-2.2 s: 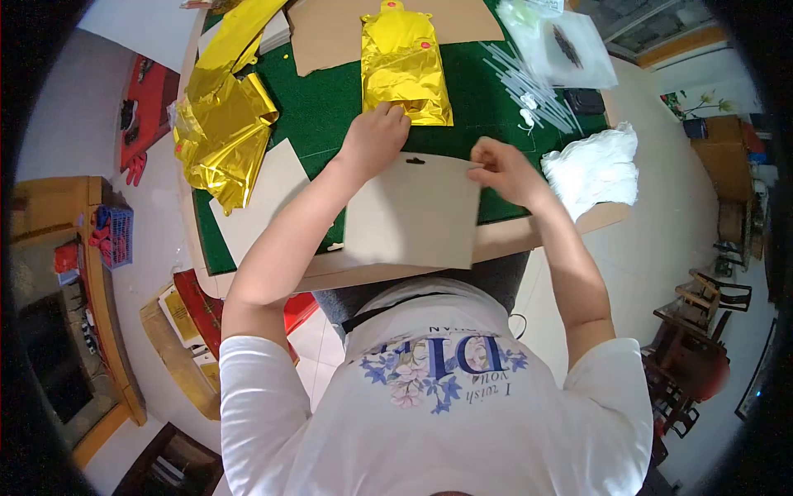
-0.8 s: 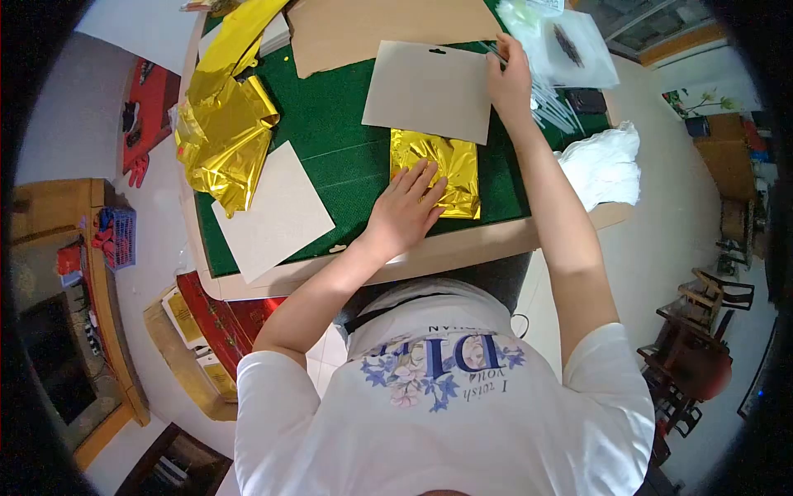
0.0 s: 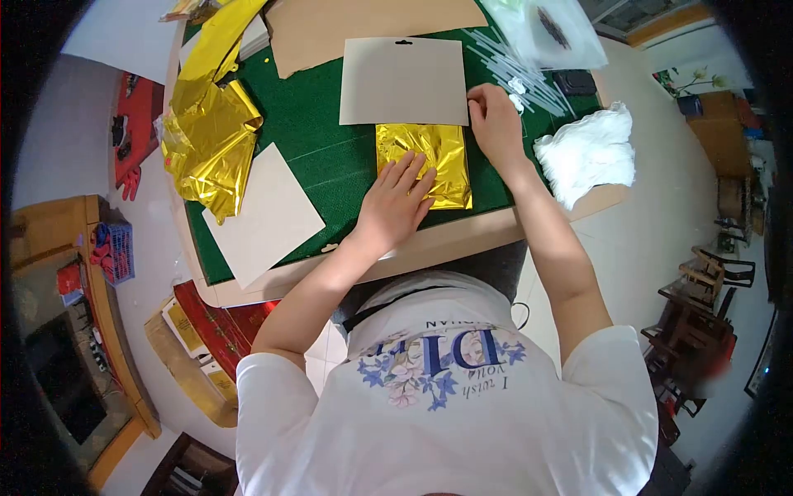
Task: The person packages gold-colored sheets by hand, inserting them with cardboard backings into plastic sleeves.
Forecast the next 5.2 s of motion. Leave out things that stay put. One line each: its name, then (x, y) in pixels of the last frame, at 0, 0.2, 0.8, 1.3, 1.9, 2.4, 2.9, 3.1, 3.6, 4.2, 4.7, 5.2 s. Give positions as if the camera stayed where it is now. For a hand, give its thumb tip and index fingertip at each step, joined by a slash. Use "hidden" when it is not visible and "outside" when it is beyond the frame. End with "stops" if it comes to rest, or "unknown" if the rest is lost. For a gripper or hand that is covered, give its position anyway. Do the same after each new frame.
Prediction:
right hand: (472, 106)/(474, 100) (477, 131)/(448, 114) (475, 133)/(449, 116) (482, 133)/(460, 109) (484, 132)/(466, 111) (495, 140)/(486, 116) (482, 170)/(476, 141) (491, 151)/(483, 117) (484, 152)/(467, 123) (481, 179)/(472, 153) (482, 181)/(477, 150) (488, 198)/(482, 174)

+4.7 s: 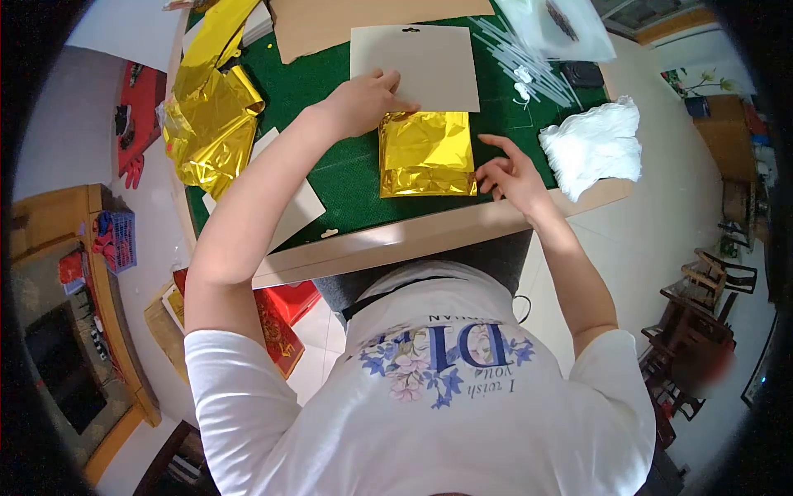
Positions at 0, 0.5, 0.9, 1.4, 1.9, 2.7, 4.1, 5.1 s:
left hand: (377, 107)/(416, 110) (366, 108)/(416, 107) (374, 109)/(417, 108) (363, 109)/(417, 107) (390, 120)/(415, 108) (362, 126)/(383, 105) (367, 127)/(376, 102) (368, 138)/(382, 119)
right hand: (485, 169)/(481, 138) (492, 186)/(486, 162) (488, 183)/(479, 156) (470, 165)/(461, 123) (463, 144)/(444, 123) (463, 134)/(450, 115) stops

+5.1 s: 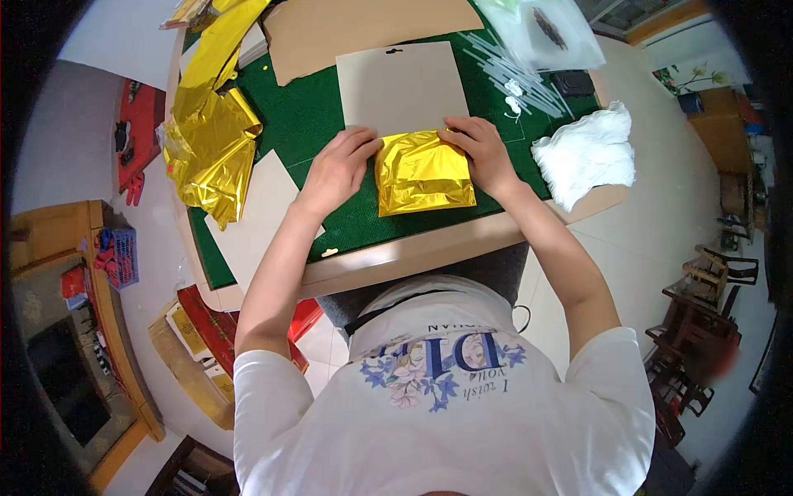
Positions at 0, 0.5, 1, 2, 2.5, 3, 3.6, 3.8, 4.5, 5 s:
folded gold foil balloon: (424, 172) (423, 172) (424, 173) (425, 168) (419, 107) (411, 94) stops
left hand: (364, 159)/(376, 140) (362, 162)/(378, 136) (362, 160)/(377, 135) (370, 152)/(377, 139) (375, 139)/(372, 131) (374, 120)/(368, 122) (405, 127)/(402, 104) (427, 131)/(420, 97) (407, 97)/(395, 71) (393, 97)/(381, 68)
right hand: (453, 148)/(443, 131) (452, 151)/(457, 119) (457, 148)/(453, 130) (460, 142)/(456, 130) (454, 126)/(460, 121) (453, 115)/(463, 120) (450, 113)/(458, 113) (452, 112)/(460, 115) (424, 94)/(420, 72) (425, 86)/(422, 62)

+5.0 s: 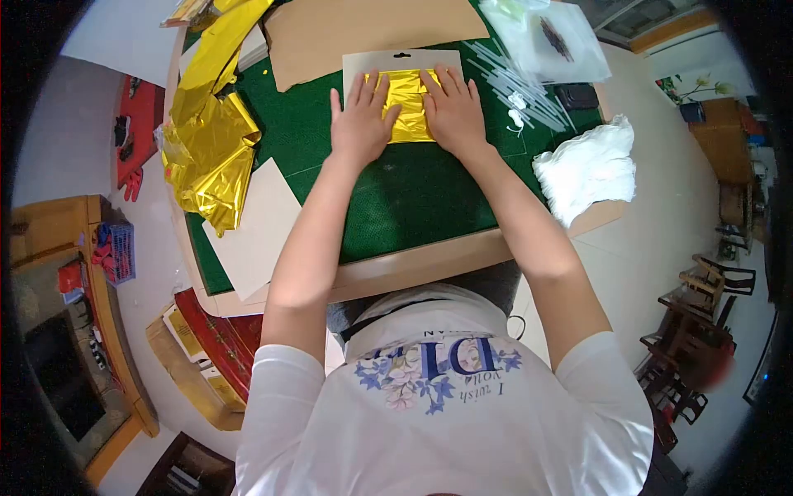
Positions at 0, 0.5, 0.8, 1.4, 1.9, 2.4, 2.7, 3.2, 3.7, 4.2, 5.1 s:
folded gold foil balloon: (408, 105) (409, 104) (410, 104) (411, 103) (411, 101) (414, 103) (419, 101) (428, 109) (445, 121) (430, 121) (410, 155)
cardboard backing card with hang hole: (404, 94) (404, 94) (405, 96) (419, 46) (506, 137) (472, 184) (457, 172) (457, 154) (447, 140) (443, 139) (414, 138)
left hand: (395, 107)/(383, 76) (424, 128)/(419, 98) (425, 129)/(418, 98) unknown
right hand: (428, 96)/(425, 72) (427, 97)/(425, 72) (443, 69)/(439, 55) (454, 1)/(459, 1) (538, 175)/(543, 184) (473, 241)/(466, 243) (465, 222)/(458, 235) (468, 197)/(463, 206) (462, 187)/(461, 195) (475, 174)/(477, 169) (454, 94)/(430, 83)

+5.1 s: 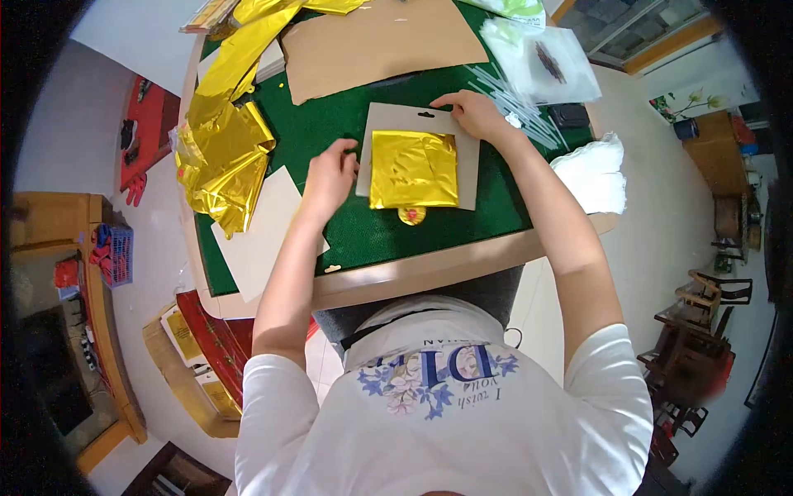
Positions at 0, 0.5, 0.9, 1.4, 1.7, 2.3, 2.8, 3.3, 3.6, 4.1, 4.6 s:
folded gold foil balloon: (414, 170) (423, 183) (425, 173) (429, 174) (428, 174) (426, 171) (423, 171) (422, 166) (419, 165) (425, 169) (426, 168)
left hand: (350, 155)/(352, 145) (372, 154)/(375, 138) (380, 137)/(379, 141) (386, 135)/(377, 135) (401, 146)/(387, 139) (390, 140)/(384, 131) (391, 155)/(390, 134) (396, 159)/(390, 131) (373, 155)/(368, 132) (380, 134)/(375, 117) (416, 165)/(406, 136)
right hand: (456, 114)/(434, 104) (455, 157)/(442, 142) (439, 155)/(429, 136) (437, 152)/(425, 134) (436, 152)/(425, 134) (429, 163)/(417, 144) (423, 162)/(409, 142) (438, 160)/(426, 138) stops

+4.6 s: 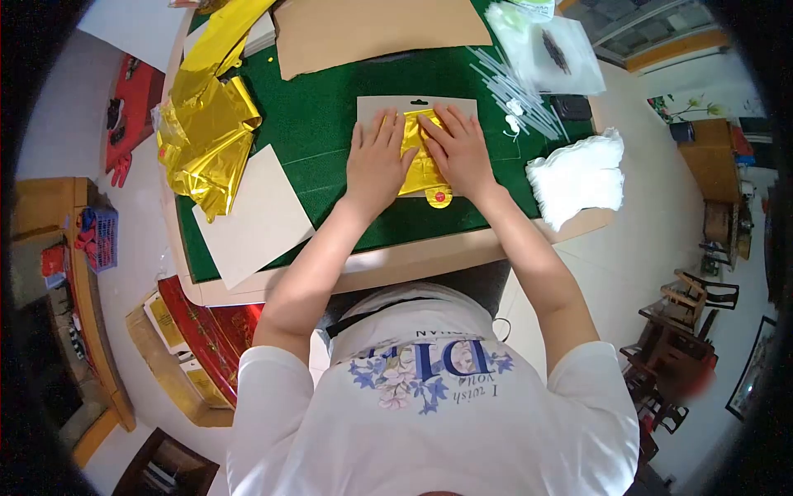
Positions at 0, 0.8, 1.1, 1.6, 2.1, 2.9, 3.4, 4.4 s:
left hand: (411, 148)/(402, 116) (417, 151)/(408, 115) (418, 152)/(409, 114) (436, 190)/(435, 137) (435, 191)/(437, 135) (425, 171)/(435, 135) unknown
right hand: (430, 142)/(423, 119) (440, 143)/(434, 118) (465, 166)/(459, 139) (457, 172)/(453, 148) (470, 205)/(457, 183) (469, 217)/(442, 201) (468, 208)/(447, 193) (446, 183)/(433, 164)

